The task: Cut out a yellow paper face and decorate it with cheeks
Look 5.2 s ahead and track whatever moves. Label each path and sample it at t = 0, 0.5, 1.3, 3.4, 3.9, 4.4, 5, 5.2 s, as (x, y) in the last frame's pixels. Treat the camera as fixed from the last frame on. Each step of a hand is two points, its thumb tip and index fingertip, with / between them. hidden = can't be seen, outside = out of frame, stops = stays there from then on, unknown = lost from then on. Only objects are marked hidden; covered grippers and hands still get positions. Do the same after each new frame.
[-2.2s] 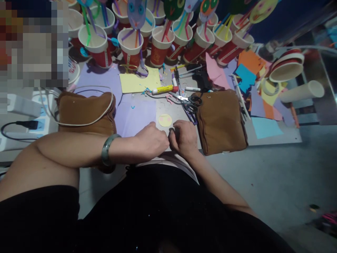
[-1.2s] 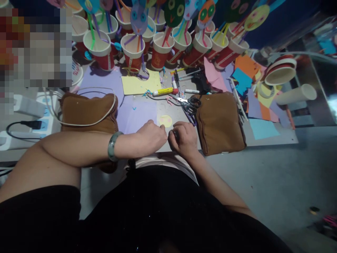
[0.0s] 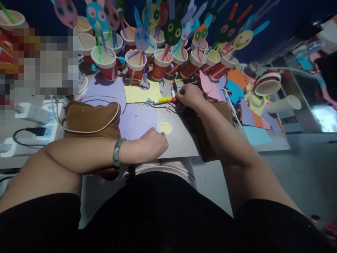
black ballpoint pen: (175, 89) (186, 82) (191, 124) (191, 129) (190, 130) (189, 131) stops
left hand: (157, 141)/(159, 142) (158, 142)/(159, 142) (157, 147)/(164, 138) (158, 146)/(163, 135) (153, 142)/(163, 132) unknown
right hand: (177, 95)/(179, 96) (184, 92)/(185, 93) (177, 132)/(180, 130) (175, 132)/(174, 129) (174, 132)/(173, 129) (173, 136)/(173, 133) stops

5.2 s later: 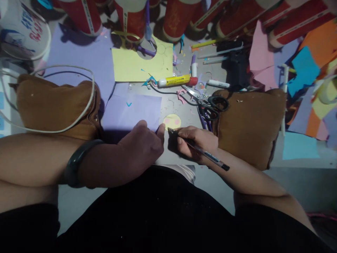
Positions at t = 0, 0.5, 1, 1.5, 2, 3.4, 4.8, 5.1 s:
black ballpoint pen: (201, 150) (202, 151) (202, 150) (202, 151) (202, 150) (211, 149) (207, 145) (206, 145)
right hand: (176, 139)/(177, 137) (175, 139)/(177, 139) (177, 138)/(178, 138) (176, 137)/(177, 139) (175, 137)/(176, 139) (183, 136)/(185, 136) (178, 137)/(182, 137) (177, 136)/(182, 136)

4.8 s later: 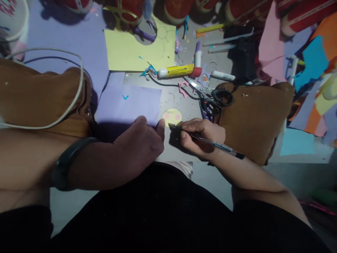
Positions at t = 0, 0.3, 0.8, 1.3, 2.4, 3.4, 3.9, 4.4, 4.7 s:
black ballpoint pen: (210, 142) (208, 142) (232, 141) (215, 136) (211, 135) (215, 137) (216, 137) stops
right hand: (178, 133)/(183, 133) (178, 132)/(183, 133) (196, 132)/(202, 128) (182, 133)/(188, 129) (180, 132)/(185, 129) (181, 133)/(187, 130) (182, 133)/(188, 130) stops

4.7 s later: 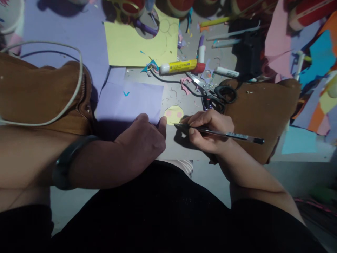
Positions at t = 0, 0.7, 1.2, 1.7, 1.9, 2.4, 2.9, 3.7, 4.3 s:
black ballpoint pen: (221, 134) (222, 133) (224, 132) (225, 131) (225, 131) (224, 131) (224, 132) (224, 132) (216, 142)

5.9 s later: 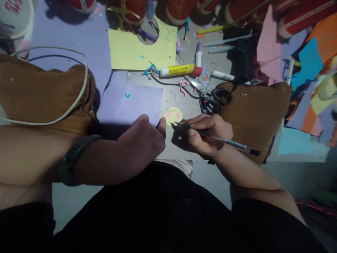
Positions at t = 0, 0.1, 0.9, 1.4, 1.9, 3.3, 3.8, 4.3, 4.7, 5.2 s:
black ballpoint pen: (218, 139) (225, 136) (209, 139) (226, 135) (222, 136) (267, 129) (280, 141) (259, 150) (232, 134) (198, 132)
left hand: (151, 139)/(167, 122) (150, 139)/(167, 121) (148, 136)/(163, 124) (147, 136)/(163, 122) (147, 136)/(163, 122) (148, 130)/(163, 116) (157, 150)/(162, 152) (158, 160)/(159, 167) (165, 160)/(160, 164) (165, 161)/(162, 162)
right hand: (185, 131)/(193, 130) (190, 129)/(196, 127) (177, 132)/(185, 130) (190, 127)/(196, 127) (188, 127)/(194, 128) (204, 106)/(201, 103) (202, 115)/(209, 114) (195, 125)/(199, 130) (196, 106)/(191, 103) (192, 110)/(182, 105)

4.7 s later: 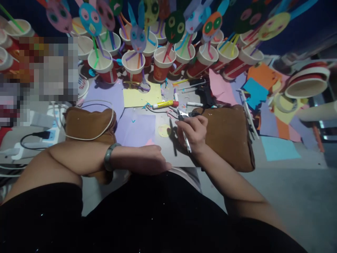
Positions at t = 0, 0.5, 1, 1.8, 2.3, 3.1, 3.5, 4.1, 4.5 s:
black ballpoint pen: (184, 135) (173, 137) (169, 140) stops
yellow glue stick: (164, 104) (164, 104) (164, 104) (181, 104) (175, 111) (193, 116) (183, 126) (187, 123) hidden
yellow paper sheet with cut-outs: (142, 96) (142, 96) (142, 96) (155, 96) (155, 105) (158, 102) (157, 100) (157, 100) (163, 102)
thin black cable: (155, 112) (155, 112) (155, 112) (144, 107) (131, 100) stops
left hand: (161, 165)/(158, 168) (162, 166)/(160, 168) (155, 156)/(161, 152) (160, 159)/(164, 146) (162, 146)/(160, 129) (160, 130)/(157, 119) (168, 123)/(173, 106) (165, 112)/(165, 113) (158, 99)/(165, 84)
right hand: (179, 125)/(174, 123) (177, 128)/(171, 125) (182, 125)/(174, 119) (181, 111)/(182, 100) (180, 116)/(175, 102) (192, 124)/(193, 116) (183, 133)/(183, 124) (188, 131)/(187, 121) unknown

